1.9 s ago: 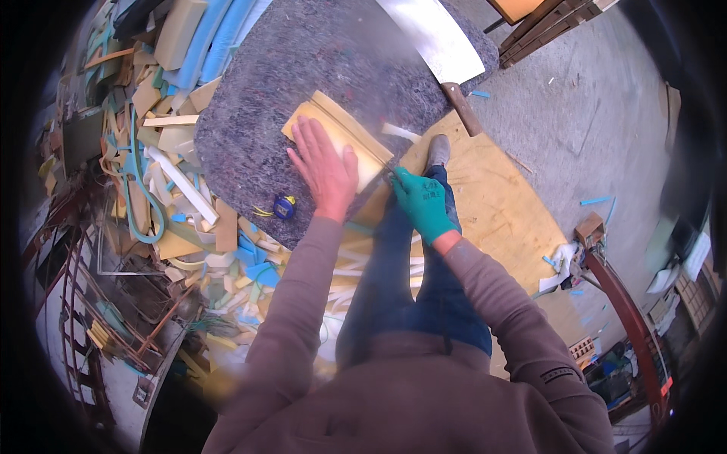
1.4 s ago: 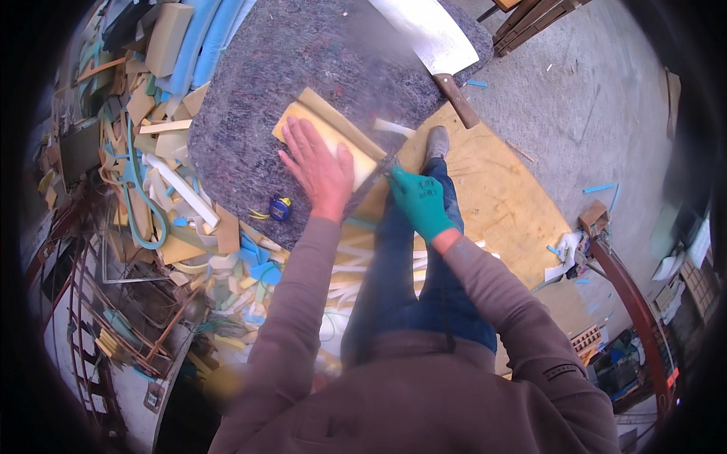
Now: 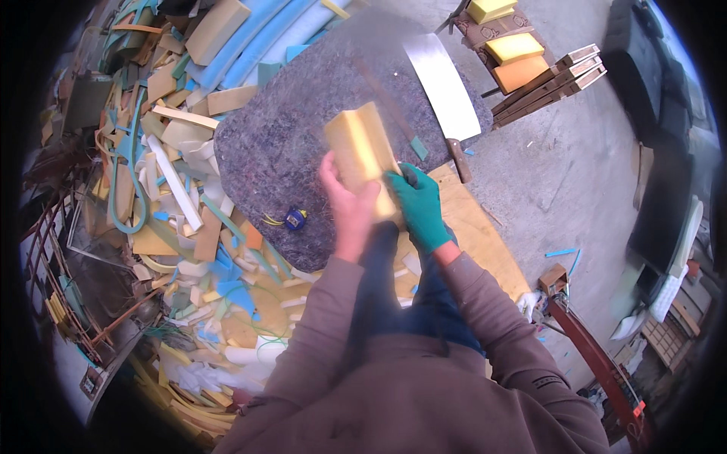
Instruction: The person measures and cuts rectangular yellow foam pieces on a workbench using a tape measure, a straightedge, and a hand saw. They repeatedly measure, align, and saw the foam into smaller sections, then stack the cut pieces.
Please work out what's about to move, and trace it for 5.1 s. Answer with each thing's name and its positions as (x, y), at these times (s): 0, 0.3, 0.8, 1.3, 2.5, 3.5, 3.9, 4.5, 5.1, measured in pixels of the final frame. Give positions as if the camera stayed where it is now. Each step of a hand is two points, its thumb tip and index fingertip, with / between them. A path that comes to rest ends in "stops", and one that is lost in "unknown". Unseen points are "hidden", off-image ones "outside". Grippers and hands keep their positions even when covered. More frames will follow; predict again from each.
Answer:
yellow foam block: (361, 159) (343, 163) (449, 108) (495, 56) (492, 2) stops
yellow foam slab: (515, 47) (515, 47) (515, 47) (515, 47) (512, 55) (415, 106) (361, 155) (363, 172) (334, 170)
thin yellow foam strip: (387, 153) (508, 147) hidden hidden hidden hidden hidden hidden hidden
left hand: (368, 182)/(332, 154) (341, 183)/(343, 153) (427, 122)/(431, 104) (406, 82)/(395, 78) (343, 128)/(326, 137) (336, 144)/(342, 135) (329, 203)/(310, 189) (331, 218)/(293, 194) (320, 224)/(304, 216)
right hand: (389, 174)/(388, 175) (516, 171)/(515, 163) (483, 155)/(474, 142) (493, 71)/(488, 76) (489, 73)/(506, 55) (480, 96)/(456, 94) (407, 134)/(398, 119) (395, 154)/(387, 140) (400, 158)/(392, 157)

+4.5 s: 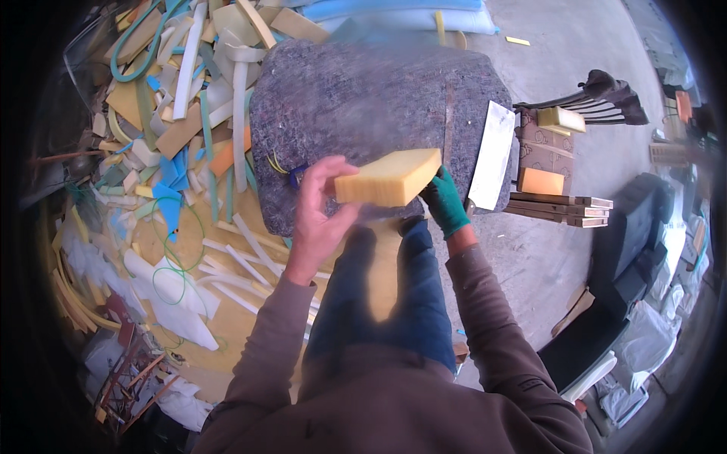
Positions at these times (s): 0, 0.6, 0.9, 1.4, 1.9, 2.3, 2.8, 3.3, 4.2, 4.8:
yellow foam slab: (389, 178) (377, 161) (375, 152) (375, 152) (375, 152) (378, 146) (385, 179) (382, 180) (373, 168) (381, 166)
blue tape measure: (298, 176) (298, 176) (298, 176) (327, 202) (395, 249) (434, 273) (470, 233) (471, 229) (461, 232) (436, 241)
left hand: (355, 202)/(340, 158) (330, 199)/(318, 181) (323, 206)/(304, 196) (332, 202)/(321, 193) (392, 243)/(386, 246) (374, 177)/(354, 150) (376, 203)/(371, 161) (371, 200)/(368, 166) (367, 186)/(356, 159) (348, 171)/(362, 160)
right hand: (415, 179)/(415, 164) (424, 188)/(415, 181) (429, 203)/(420, 195) (381, 237)/(378, 210) (381, 261)/(383, 231) (425, 268)/(422, 264) (459, 227)/(461, 221) (462, 227)/(462, 222) (453, 233)/(452, 223) (433, 237)/(430, 233)

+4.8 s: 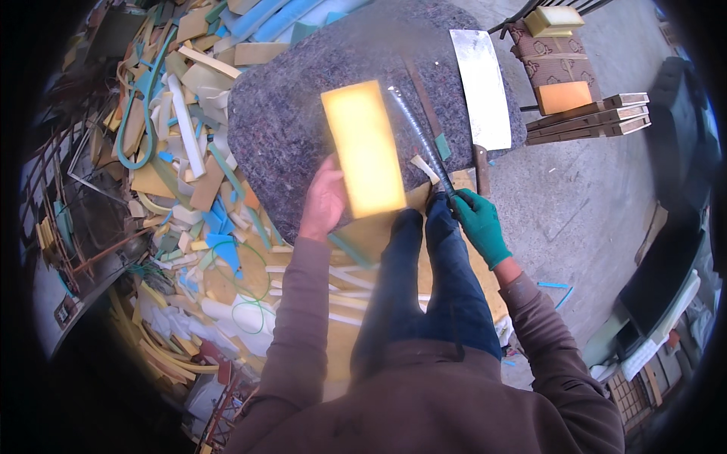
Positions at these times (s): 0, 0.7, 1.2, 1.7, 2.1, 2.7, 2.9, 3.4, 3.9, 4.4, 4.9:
yellow foam slab: (365, 149) (368, 143) (373, 143) (369, 147) (366, 149) (366, 149) (366, 149) (365, 148) (360, 149) (371, 134) (381, 130)
blue tape measure: (457, 204) (401, 231) (338, 221) (384, 216) (398, 222) (409, 240) (389, 237) (377, 225) (374, 225) (372, 222) (339, 234)
left hand: (334, 168)/(347, 150) (384, 220)/(389, 222) (329, 192)/(338, 196) (370, 186)/(384, 190) (383, 198)/(396, 199) (392, 218)/(400, 211) (370, 220)/(378, 213) (357, 204)/(366, 198) (353, 206)/(363, 200) (356, 198)/(368, 196) (322, 212)/(334, 208)
right hand: (455, 199)/(453, 196) (395, 236)/(394, 227) (414, 196)/(427, 169) (414, 175)/(420, 170) (363, 158)/(370, 157) (368, 148)/(374, 149) (414, 138)/(415, 131) (404, 173)/(406, 160) (400, 183)/(405, 151) (409, 155)/(411, 145) (431, 146)/(427, 137)

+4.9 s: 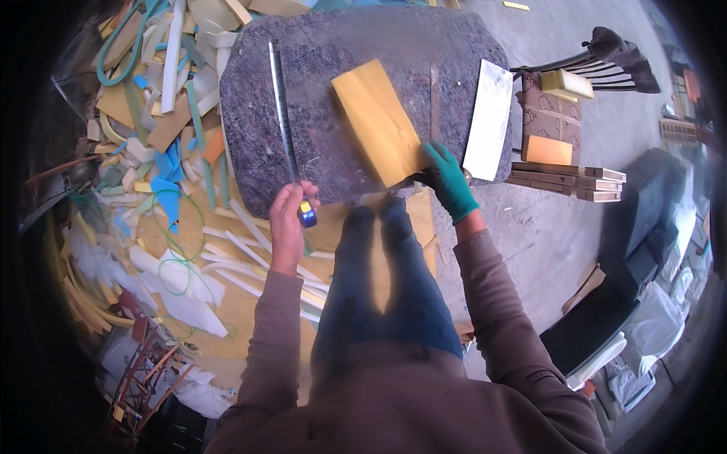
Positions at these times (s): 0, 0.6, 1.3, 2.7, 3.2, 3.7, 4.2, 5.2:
yellow foam slab: (379, 124) (383, 113) (411, 94) (375, 118) (352, 120) (350, 115) (350, 115) (352, 139)
blue tape measure: (307, 215) (315, 223) (314, 230) (307, 228) (278, 218) (278, 178) (280, 177) (265, 177)
left hand: (295, 187)/(308, 187) (304, 193)/(317, 191) (302, 201)/(316, 197) (293, 201)/(306, 198) (279, 191)/(286, 190) (282, 160)/(286, 156) (286, 157)/(293, 147) (273, 166)/(288, 153)
right hand: (420, 155)/(418, 146) (412, 158)/(403, 151) (416, 141)/(391, 125) (409, 154)/(406, 134) (391, 83)/(381, 68) (459, 191)/(486, 179) (415, 112)/(430, 89) (459, 181)/(493, 163)

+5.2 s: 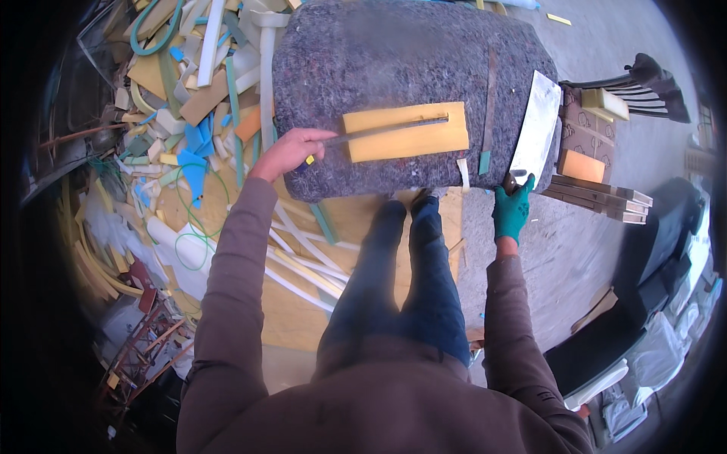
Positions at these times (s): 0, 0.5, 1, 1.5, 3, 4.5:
blue tape measure: (309, 159) (306, 157) (302, 160) (303, 160) (305, 97) (305, 97)
large cleaver with wooden handle: (536, 134) (582, 150) (465, 147) (459, 145) (457, 134) (456, 146)
left hand: (319, 148)/(335, 137) (317, 145)/(331, 136) (314, 147)/(329, 137) (315, 146)/(330, 138) (419, 148)/(431, 126) (419, 148)/(426, 126)
right hand: (499, 186)/(533, 172) (543, 225)/(555, 207) (449, 231)/(454, 213) (448, 224)/(454, 207) (436, 221)/(447, 202) (442, 238)/(449, 214)

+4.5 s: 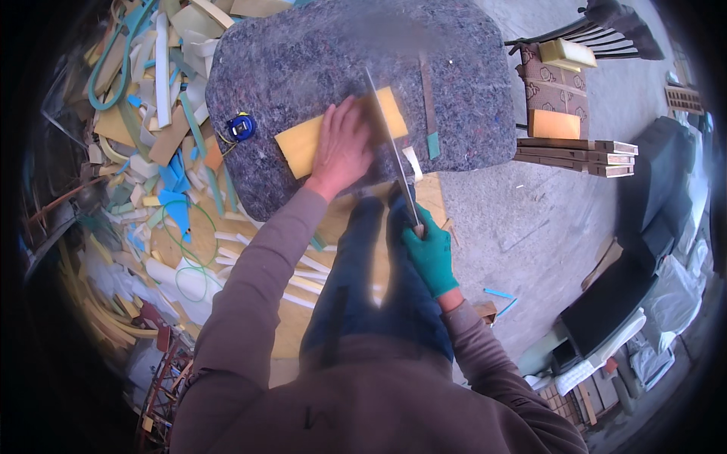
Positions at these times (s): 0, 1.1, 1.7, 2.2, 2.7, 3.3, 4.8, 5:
large cleaver with wooden handle: (390, 140) (384, 131) (380, 123) (357, 68) (384, 141) (480, 171) (488, 103) (489, 105)
small yellow foam offcut: hidden hidden hidden hidden (392, 121) (395, 125) (491, 207) (491, 207)
left hand: (365, 145)/(367, 121) (366, 142)/(367, 112) (366, 146)/(366, 119) (366, 143)/(368, 113) (366, 142)/(367, 114) (380, 118)/(402, 91) (387, 187)/(383, 181) (325, 131)/(314, 119)
right hand: (409, 231)/(411, 205) (404, 217)/(409, 193) (399, 210)/(405, 187) (379, 150)/(382, 133) (402, 223)/(409, 201) (467, 252)/(479, 231) (480, 159)/(485, 142) (414, 174)/(426, 176)

